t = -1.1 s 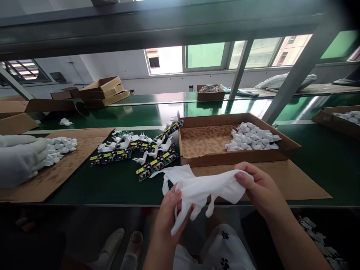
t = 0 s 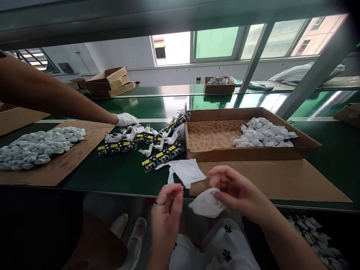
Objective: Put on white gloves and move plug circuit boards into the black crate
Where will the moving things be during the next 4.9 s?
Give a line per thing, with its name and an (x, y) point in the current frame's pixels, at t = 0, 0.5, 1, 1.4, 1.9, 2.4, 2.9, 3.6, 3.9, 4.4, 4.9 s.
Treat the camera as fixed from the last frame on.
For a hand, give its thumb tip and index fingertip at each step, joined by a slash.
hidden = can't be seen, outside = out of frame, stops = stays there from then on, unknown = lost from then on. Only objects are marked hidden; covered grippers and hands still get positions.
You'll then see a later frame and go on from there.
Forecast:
white fabric glove: (207, 203) (186, 220) (181, 234) (175, 233) (167, 254) (150, 253) (153, 249) (166, 242) (170, 239) (173, 251) (192, 236)
left hand: (185, 192)/(183, 187) (181, 213)/(178, 218) (179, 236)/(179, 240) (169, 227)/(172, 224) (159, 236)/(166, 231) (131, 250)/(139, 235) (137, 259)/(130, 247) (155, 254)/(157, 230) (163, 248)/(163, 242) (162, 259)/(166, 258) (191, 243)/(193, 244)
right hand: (214, 193)/(209, 176) (202, 227)/(206, 240) (198, 262)/(188, 261) (201, 264)/(195, 261) outside (185, 243)/(186, 249) (183, 257)/(182, 262) outside/(169, 240) (182, 242)/(174, 233) outside/(179, 265) (196, 243)/(194, 246)

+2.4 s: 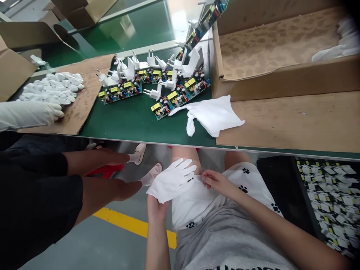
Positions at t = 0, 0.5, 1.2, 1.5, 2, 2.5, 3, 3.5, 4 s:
white fabric glove: (172, 182) (174, 180) (185, 180) (188, 178) (191, 183) (209, 174) (210, 172) (216, 167) (211, 174)
left hand: (156, 179)/(161, 170) (162, 185)/(155, 177) (175, 188)/(175, 172) (182, 183)/(181, 178) (182, 187)/(185, 186) (208, 179)/(209, 179) (208, 178)/(207, 175) (221, 182)/(219, 177) (210, 172)/(211, 174)
right hand: (202, 178)/(203, 181) (200, 187)/(199, 190) (195, 200)/(188, 178) (201, 184)/(192, 175) (197, 195)/(196, 191) (212, 179)/(210, 180) (216, 181)/(220, 183) (223, 173)/(220, 174) (221, 189)/(218, 191)

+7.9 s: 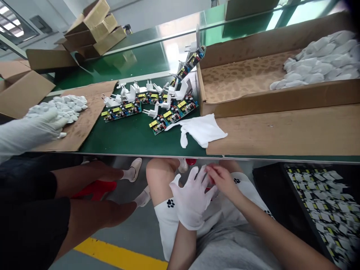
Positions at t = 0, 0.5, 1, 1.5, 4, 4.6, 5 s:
white fabric glove: (191, 200) (198, 211) (200, 208) (203, 210) (160, 182) (159, 180) (164, 190)
left hand: (193, 182)/(204, 171) (188, 183)/(207, 176) (188, 184)/(203, 175) (189, 185)/(204, 174) (143, 158)/(155, 152) (141, 168)/(147, 156) (143, 167)/(160, 156)
right hand: (206, 167)/(204, 174) (203, 179)/(204, 182) (209, 179)/(203, 183) (208, 178)/(209, 188) (176, 210)/(177, 208) (174, 201)/(174, 205) (176, 239)/(185, 237)

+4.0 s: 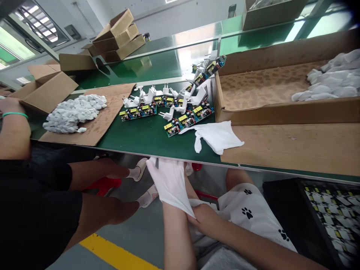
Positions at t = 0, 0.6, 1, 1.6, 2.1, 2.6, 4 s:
white fabric glove: (170, 184) (170, 182) (176, 192) (176, 193) (179, 197) (179, 195) (195, 215)
left hand: (157, 158)/(169, 154) (154, 168)/(160, 157) (156, 167)/(173, 158) (174, 167)/(164, 157) (186, 174)/(170, 162) (194, 176)/(166, 164) unknown
right hand: (183, 215)/(184, 213) (184, 205)/(183, 209) (185, 245)/(194, 244) (182, 187)/(189, 194) (187, 204)/(192, 207) (193, 189)/(199, 198) (196, 207)/(211, 214)

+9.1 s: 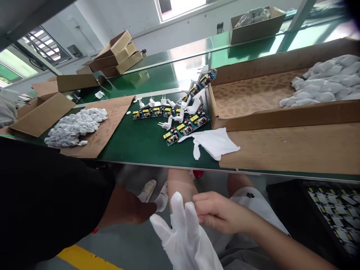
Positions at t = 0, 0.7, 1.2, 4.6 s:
white fabric glove: (184, 240) (177, 230) (185, 228) (183, 152)
left hand: (153, 217)/(175, 193) (138, 230)/(155, 185) (156, 227)/(172, 179) (147, 140)/(170, 104)
right hand: (197, 221)/(205, 230) (207, 200)/(209, 213) (201, 246)/(203, 249) (225, 163)/(219, 154)

